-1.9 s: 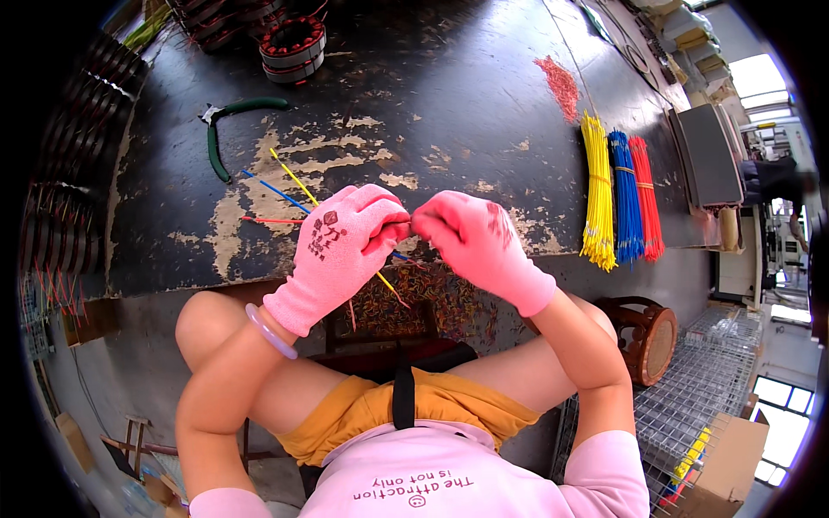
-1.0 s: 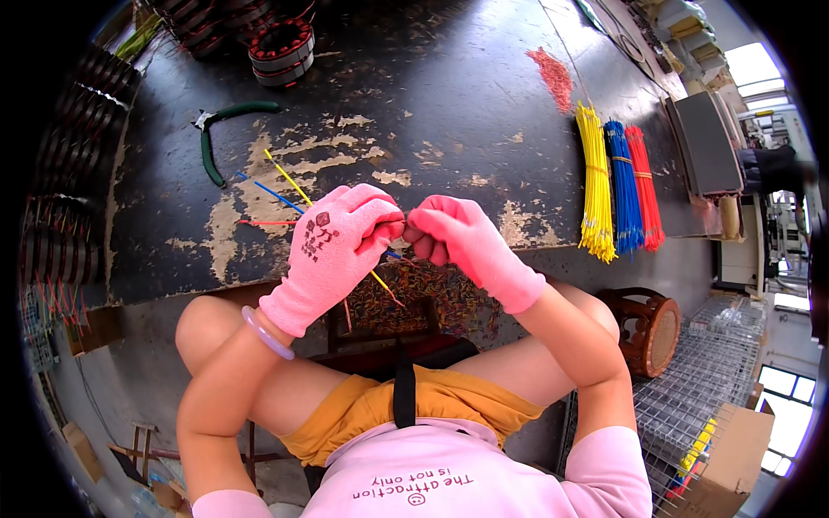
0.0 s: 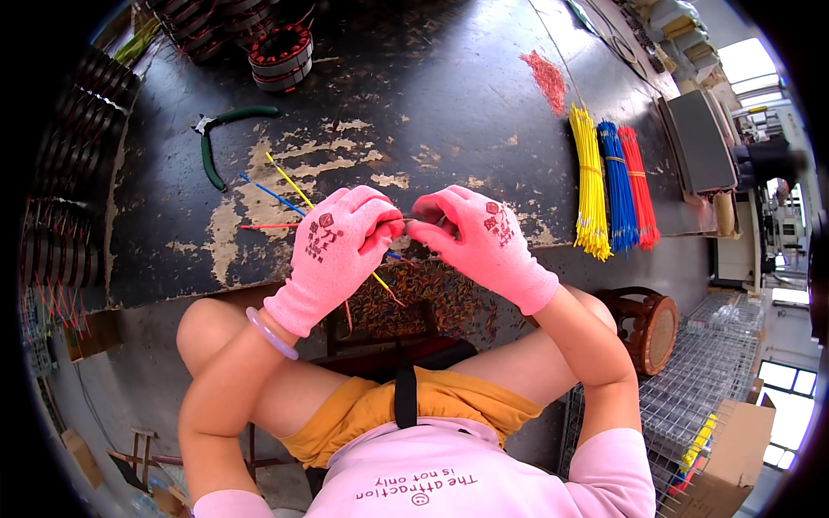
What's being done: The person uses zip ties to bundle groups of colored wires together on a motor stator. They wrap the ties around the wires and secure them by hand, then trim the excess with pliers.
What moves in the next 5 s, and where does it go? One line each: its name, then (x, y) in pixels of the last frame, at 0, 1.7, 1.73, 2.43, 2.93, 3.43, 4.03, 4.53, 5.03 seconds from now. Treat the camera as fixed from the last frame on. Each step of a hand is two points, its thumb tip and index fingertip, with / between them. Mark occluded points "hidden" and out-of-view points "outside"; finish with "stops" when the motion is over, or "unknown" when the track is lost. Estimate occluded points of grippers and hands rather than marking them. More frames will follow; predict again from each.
motor stator with colored lead wires: hidden (343, 233) (342, 236) (375, 243) (345, 215) (334, 206) stops
green-handled cutting pliers: (215, 128) (215, 128) (215, 128) (214, 129) (423, 131) (448, 230) (439, 216) (442, 226) (436, 220)
red wire: (324, 225) (308, 252) (310, 251) (323, 233) (333, 221) (321, 210) stops
left hand: (389, 229)/(389, 219) (332, 258)/(346, 183) (330, 274)/(344, 186) (380, 277)/(366, 190) (353, 257)/(352, 167) (327, 252)/(349, 160) (329, 250)/(348, 160) (337, 247)/(337, 156) (337, 246)/(339, 156)
right hand: (419, 227)/(420, 217) (395, 215)/(407, 217) (395, 215)/(408, 217) (227, 176)/(257, 116) (454, 175)/(409, 165) (458, 255)/(432, 260) (445, 237)/(430, 253) (451, 246)/(430, 259) (444, 245)/(434, 263)

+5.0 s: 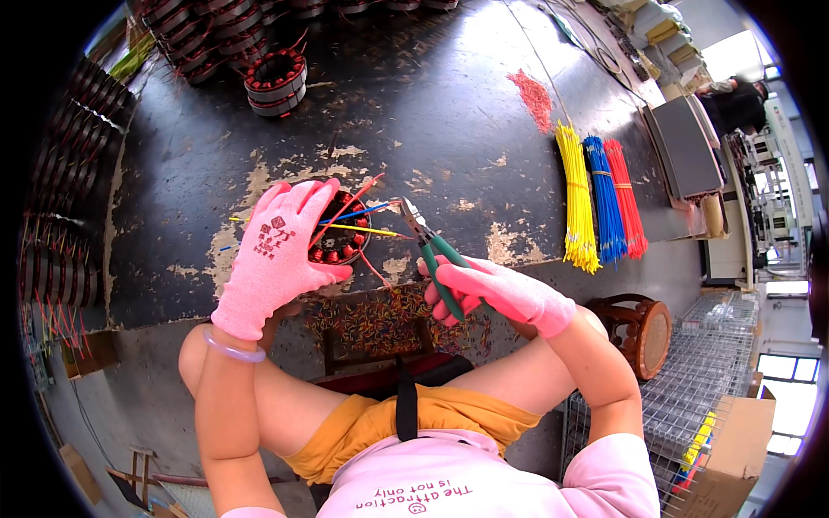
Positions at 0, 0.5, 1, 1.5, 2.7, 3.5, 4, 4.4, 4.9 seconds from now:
motor stator with colored lead wires: (332, 229) (331, 229) (331, 226) (328, 226) (314, 223) (230, 274) (227, 273) (114, 273) hidden
green-handled cutting pliers: (430, 245) (426, 240) (442, 222) (424, 235) (421, 235) (224, 154) stops
red wire: (315, 240) (315, 241) (320, 250) (318, 248) (316, 252) (221, 289) (217, 290) hidden hidden
left hand: (335, 270)/(334, 183) (336, 270)/(334, 183) (346, 267)/(319, 182) (339, 266)/(318, 180) (341, 253)/(291, 186) (244, 310)/(214, 234) (247, 305)/(212, 232) (141, 296)/(90, 230) unknown
right hand: (438, 267)/(428, 284) (432, 257)/(424, 273) (451, 241)/(428, 261) (435, 250)/(419, 270) (439, 240)/(421, 265) (305, 250)/(290, 198) (425, 116)/(440, 82) (451, 134)/(454, 99) (392, 211)/(383, 166)

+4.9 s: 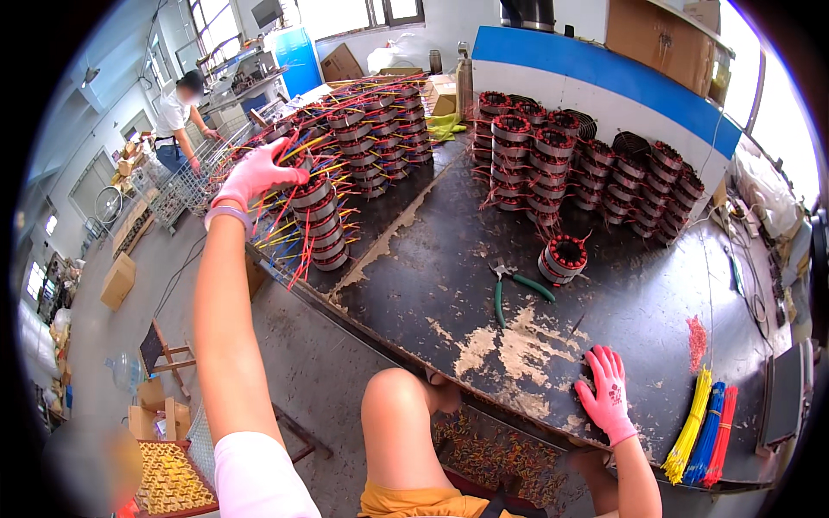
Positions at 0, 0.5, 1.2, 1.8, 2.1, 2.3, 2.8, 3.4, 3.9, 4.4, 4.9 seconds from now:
motor stator with colored lead wires: (293, 163) (301, 170) (294, 172) (303, 166) (304, 157) (305, 149) (312, 140) hidden hidden hidden hidden
stack of wired motor stators: (323, 227) (323, 227) (315, 225) (322, 210) (322, 200) (321, 191) (328, 177) (347, 179) (347, 179) hidden hidden
motor stator with red windings: (565, 256) (565, 256) (565, 256) (565, 256) (565, 256) (565, 256) (565, 256) (565, 256) (573, 357) (573, 386) (568, 388)
left hand: (304, 177)/(290, 139) (313, 179)/(298, 142) (338, 257)/(326, 257) (342, 228)/(320, 237) (336, 221)/(321, 222) (335, 213)/(322, 212) (335, 201)/(330, 199) (345, 233)/(337, 230) (537, 378)/(561, 351) (557, 407)/(579, 388) (548, 408)/(565, 394)
right hand: (580, 386)/(591, 354) (580, 387)/(591, 354) (580, 386)/(590, 354) (585, 389)/(594, 356) (585, 391)/(594, 358) (585, 392)/(593, 359) (585, 395)/(594, 362) (567, 298)/(577, 266) (549, 385)/(561, 368) (674, 452)/(680, 457) (680, 459)/(682, 460)

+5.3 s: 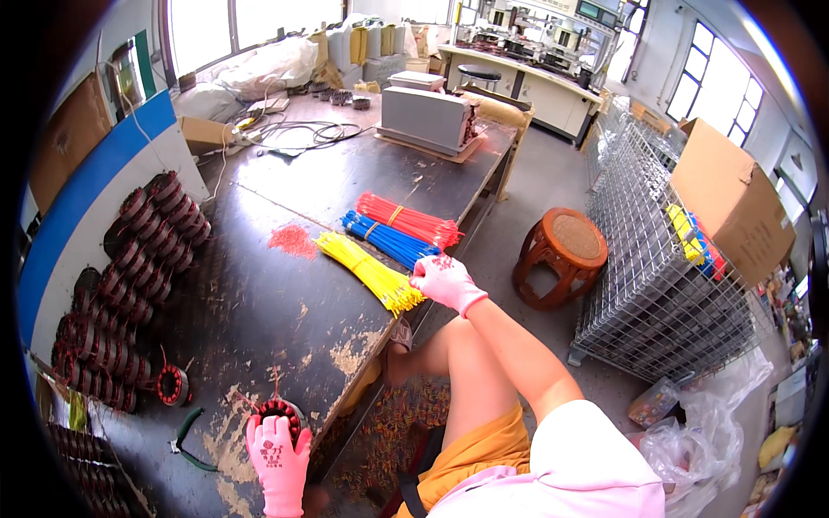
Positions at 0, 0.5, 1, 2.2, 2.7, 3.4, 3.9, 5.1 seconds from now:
motor stator with red windings: (276, 423) (276, 441) (274, 436) (269, 443) (261, 449) stops
yellow wire: (409, 285) (314, 289) (242, 478) (272, 446) (268, 455) stops
left hand: (304, 435)/(284, 424) (303, 456)/(275, 432) (297, 456)/(296, 438) (279, 424)/(269, 406) (290, 431)/(281, 419) (301, 427)/(293, 420) stops
right hand: (411, 283)/(417, 281) (382, 332)/(379, 333) (318, 447)/(316, 434) (278, 415)/(286, 422) (305, 411)/(293, 407) (302, 411)/(299, 401) (306, 416)/(310, 419) (302, 412)/(305, 411)

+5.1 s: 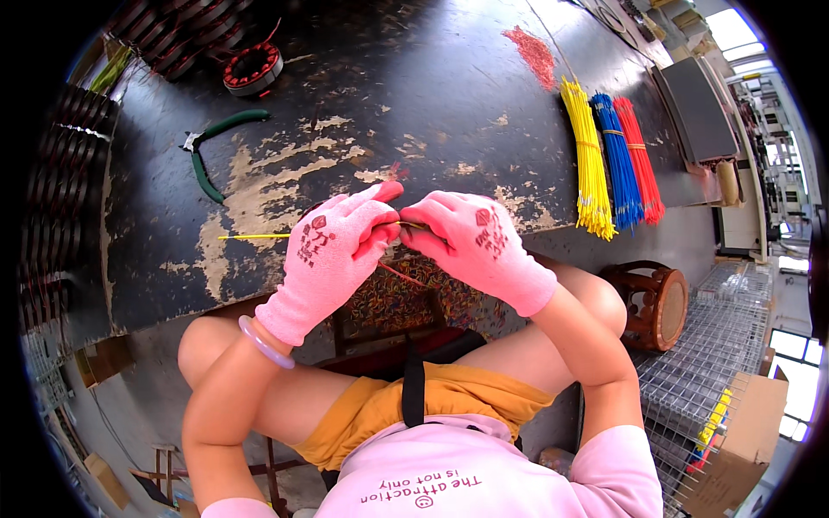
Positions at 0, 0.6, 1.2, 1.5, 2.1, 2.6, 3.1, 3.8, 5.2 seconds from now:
motor stator with red windings: (332, 237) (332, 237) (332, 237) (332, 237) (332, 237) (332, 237) (354, 256) (354, 248) (346, 248)
left hand: (378, 234)/(387, 216) (385, 234)/(389, 221) (389, 240)/(394, 229) (384, 240)/(393, 225) (386, 239)/(393, 226) (388, 237)/(392, 224) (361, 226)/(366, 203) (346, 209)/(353, 180) (380, 225)/(381, 212)
right hand: (413, 222)/(411, 221) (413, 225)/(404, 245) (411, 237)/(417, 236) (411, 233)/(429, 214) (412, 226)/(414, 238) (437, 231)/(453, 228) (395, 232)/(408, 227) (622, 222)/(620, 239) (419, 227)/(422, 218)

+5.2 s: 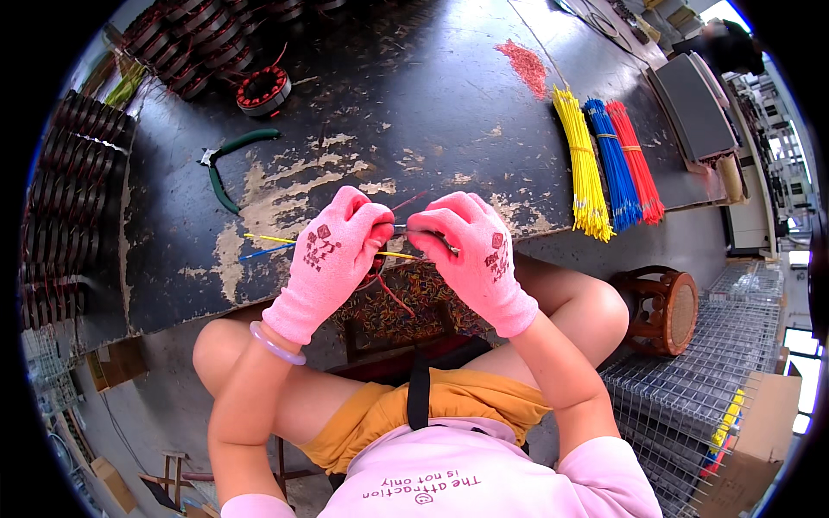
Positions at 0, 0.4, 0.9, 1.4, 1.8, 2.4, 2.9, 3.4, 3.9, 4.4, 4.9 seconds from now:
blue wire: (324, 241) (324, 249) (341, 248) (331, 250) (331, 250) (329, 249) (324, 250) stops
left hand: (382, 233)/(382, 220) (394, 237)/(390, 223) (401, 242)/(399, 228) (399, 243)/(399, 231) (401, 244)/(398, 234) (399, 244)/(399, 234) (382, 245)/(385, 233) (378, 246)/(382, 234) (390, 244)/(387, 232) stops
right hand: (417, 232)/(418, 223) (416, 222)/(411, 215) (423, 243)/(424, 205) (423, 241)/(418, 242) (413, 234)/(417, 235) (424, 235)/(425, 230) (440, 304)/(476, 296) (482, 100)/(461, 98) (416, 243)/(408, 210) (418, 248)/(416, 227) (411, 232)/(420, 215)

